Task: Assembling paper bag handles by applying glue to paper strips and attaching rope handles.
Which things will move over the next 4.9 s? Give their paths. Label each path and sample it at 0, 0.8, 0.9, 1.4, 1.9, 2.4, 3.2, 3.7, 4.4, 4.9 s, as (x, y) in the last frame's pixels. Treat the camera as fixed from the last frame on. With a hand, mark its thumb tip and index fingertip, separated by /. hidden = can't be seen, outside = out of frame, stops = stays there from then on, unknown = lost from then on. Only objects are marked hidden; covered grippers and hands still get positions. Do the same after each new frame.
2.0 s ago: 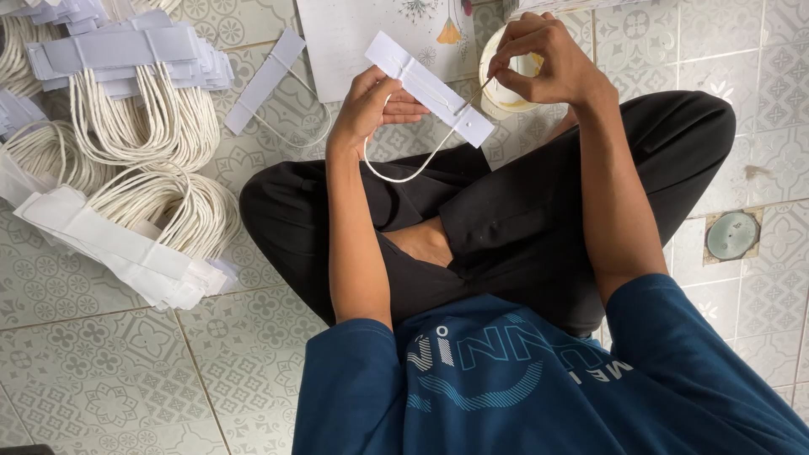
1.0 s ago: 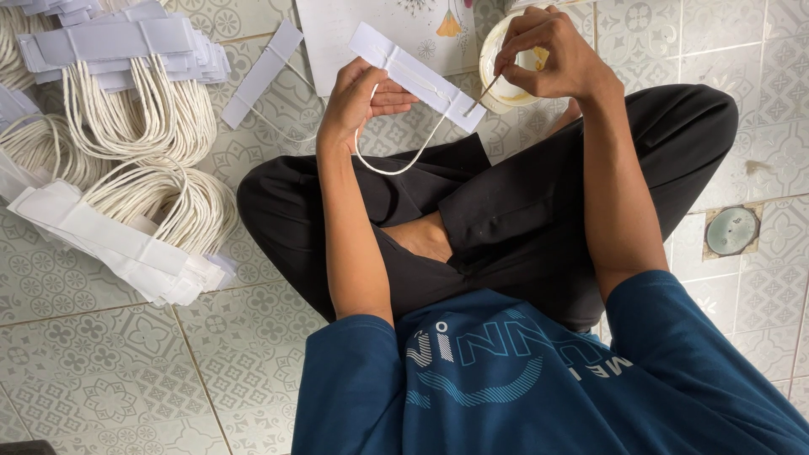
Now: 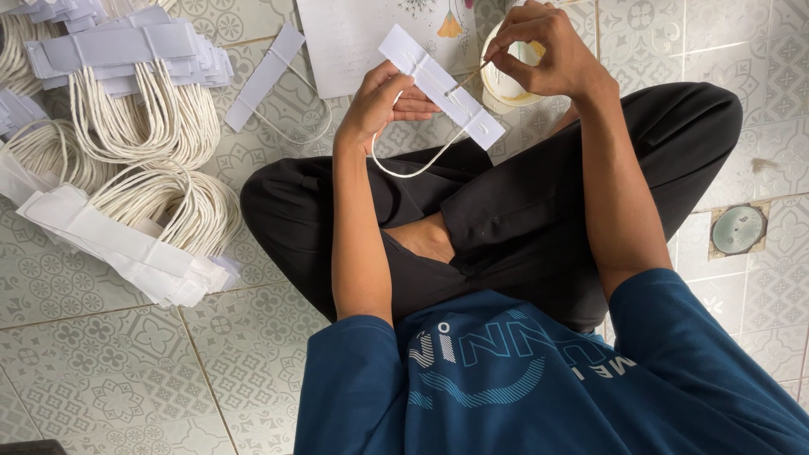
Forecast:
white paper strip with rope handle: (441, 87) (388, 48) (393, 54) (355, 123) hidden hidden (282, 162) (187, 132) (259, 114) (336, 94)
thin wooden glue stick: (469, 77) (547, 58) (537, 68) (556, 47) stops
flat white paper bag with floral print: (379, 20) (379, 20) (379, 20) (379, 20) (379, 20) (379, 20) (365, 1) (351, 2) (365, 14) (381, 20)
left hand: (411, 80)/(417, 83) (373, 46)/(387, 38) (381, 48)/(394, 37) (395, 58)/(399, 75) (369, 97)/(361, 63) (388, 92)/(376, 56) (353, 40)/(350, 40) (343, 35)/(335, 54) (351, 49)/(339, 69) (366, 58)/(353, 72)
right hand: (500, 63)/(488, 58) (569, 41)/(556, 30) (530, 46)/(521, 25) (468, 55)/(461, 66) (477, 57)/(478, 60) (463, 66)/(467, 68) (403, 164)/(405, 167) (388, 114)/(393, 117) (397, 105)/(401, 99) (446, 99)/(442, 92)

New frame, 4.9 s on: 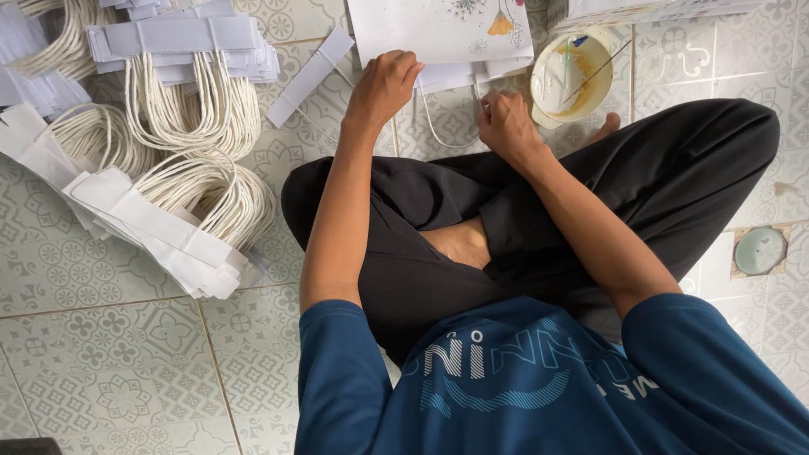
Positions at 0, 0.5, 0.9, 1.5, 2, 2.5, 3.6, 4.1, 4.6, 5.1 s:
white paper strip with rope handle: (447, 76) (454, 78) (459, 135) stops
white paper strip with rope handle: (310, 77) (310, 77) (310, 77) (310, 77) (310, 77) (310, 77) (325, 51) outside (450, 23) (468, 25)
thin wooden glue stick: (598, 71) (598, 71) (598, 71) (598, 71) (598, 71) (598, 71) (598, 71) (598, 71) (598, 71) (580, 84)
flat white paper bag with floral print: (439, 29) (447, 34) (447, 42) (434, 12) stops
left hand: (417, 65)/(403, 77) (419, 66)/(407, 79) (425, 91)/(414, 79) (407, 92)/(410, 87) (406, 92)/(411, 81) (394, 95)/(411, 82) (306, 49)/(292, 33) (408, 23)/(414, 19) (413, 39)/(433, 26) (431, 38)/(449, 33)
right hand: (487, 112)/(485, 105) (488, 114)/(487, 109) (488, 111)/(486, 97) (421, 105)/(417, 61) (473, 94)/(495, 53) (449, 105)/(459, 62) (375, 98)/(370, 88) (491, 38)/(495, 30) (596, 66)/(601, 53) (596, 78)/(586, 59)

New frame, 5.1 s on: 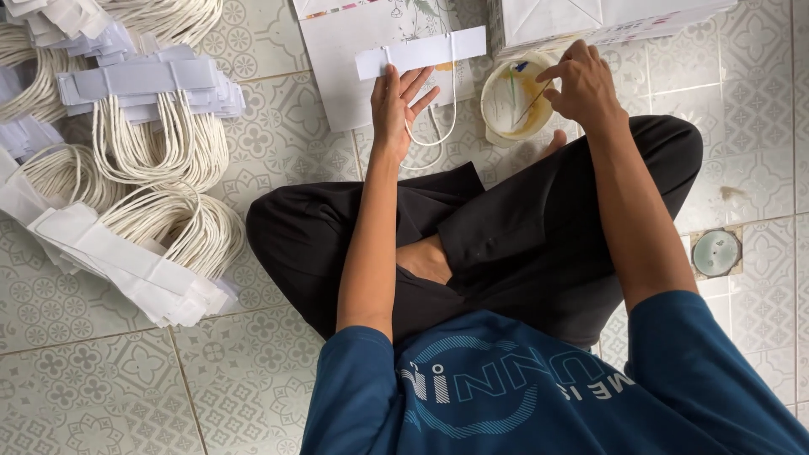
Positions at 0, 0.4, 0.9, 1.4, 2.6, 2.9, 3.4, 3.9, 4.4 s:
white paper strip with rope handle: (421, 53) (424, 55) (435, 54) (438, 56) (452, 59) (452, 60) (455, 58) stops
thin wooden glue stick: (535, 100) (548, 82) (525, 99) (536, 113) (476, 54) (481, 50) (486, 51) (500, 47) (510, 43)
left hand: (388, 67)/(406, 61) (391, 68)/(411, 66) (406, 66)/(426, 66) (409, 66)/(430, 71) (430, 77)/(445, 78) (429, 76)/(446, 76) (429, 78)/(444, 81) (428, 76)/(444, 73) (426, 76)/(442, 70)
right hand: (552, 93)/(541, 76) (563, 87)/(558, 78) (554, 103)/(547, 95) (567, 117)/(555, 103) (499, 61)/(497, 59) (504, 56)/(500, 51) (510, 57)/(508, 53) (521, 53)/(522, 52) (529, 50)/(531, 47)

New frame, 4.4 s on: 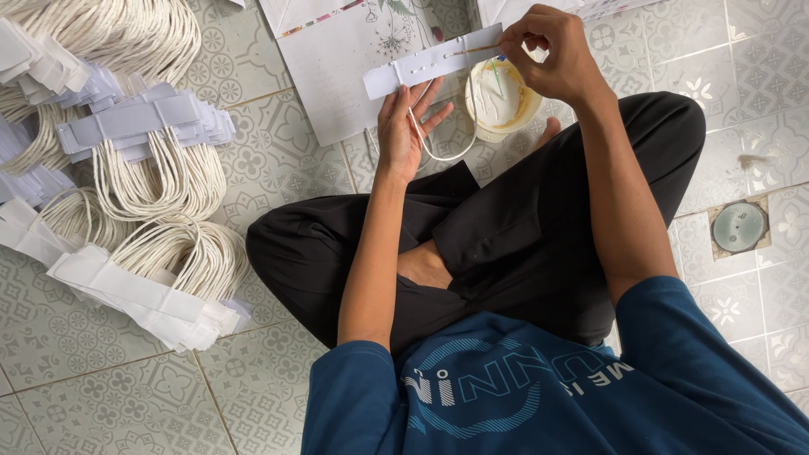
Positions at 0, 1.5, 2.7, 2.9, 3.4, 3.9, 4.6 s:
thin wooden glue stick: (477, 49) (527, 101) (499, 56) (511, 46) (505, 52) (515, 47) (502, 57)
right hand: (504, 47)/(505, 44) (558, 93)/(547, 86) (523, 57)/(524, 50) (534, 48)/(536, 43) (532, 54)/(534, 47) (541, 52)/(542, 44) (529, 57)/(531, 49)

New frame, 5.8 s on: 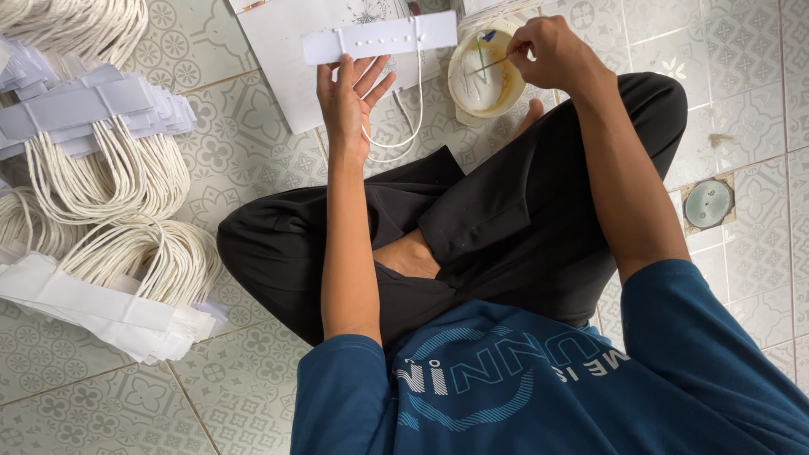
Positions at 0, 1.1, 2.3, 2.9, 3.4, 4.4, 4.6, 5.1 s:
white paper strip with rope handle: (379, 39) (441, 92) (450, 99) (454, 105) (455, 110) (452, 113) stops
thin wooden glue stick: (488, 66) (467, 47) (454, 54) (450, 50) (446, 52) (445, 51) (445, 53) (445, 66)
left hand: (346, 59)/(352, 58) (404, 84)/(417, 82) (416, 89)/(428, 77) (421, 94)/(434, 82) (422, 97)/(436, 86) (420, 99)/(435, 92) stops
right hand: (518, 54)/(511, 49) (499, 39)/(498, 35) (484, 44)/(482, 39) (478, 43)/(478, 36) (476, 43)/(474, 38) (475, 42)/(472, 33) (475, 43)/(469, 34) (478, 52)/(470, 42)

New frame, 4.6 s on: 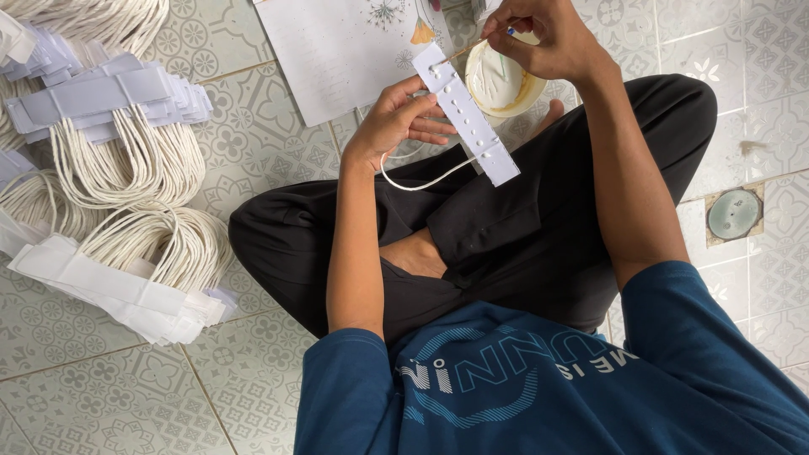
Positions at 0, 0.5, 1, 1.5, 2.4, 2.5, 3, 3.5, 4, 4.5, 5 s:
white paper strip with rope handle: (465, 114) (462, 114) (461, 114) (459, 114) (454, 108) (453, 108) (451, 106) (446, 103) (440, 101) (440, 99) (390, 62)
thin wooden glue stick: (461, 52) (461, 65) (462, 67) (461, 58) (460, 66) (459, 67) (461, 77) (464, 85) (466, 93) (464, 80) (505, 39)
left hand: (435, 98)/(449, 90) (432, 98)/(444, 94) (433, 99)/(443, 99) (434, 99)/(445, 97) (426, 94)/(438, 89) (425, 94)/(438, 88) (421, 93)/(434, 79) (415, 92)/(429, 81) (409, 87)/(422, 76) (408, 87)/(421, 74) (353, 61)/(357, 56)
right hand: (492, 43)/(487, 33) (495, 52)/(488, 41) (497, 54)/(490, 44) (493, 45)/(487, 36) (492, 53)/(486, 43) (492, 55)/(485, 44) (493, 61)/(488, 52) (496, 65)/(488, 59) (496, 70)/(488, 65) (497, 67)/(487, 54) (549, 27)/(550, 14)

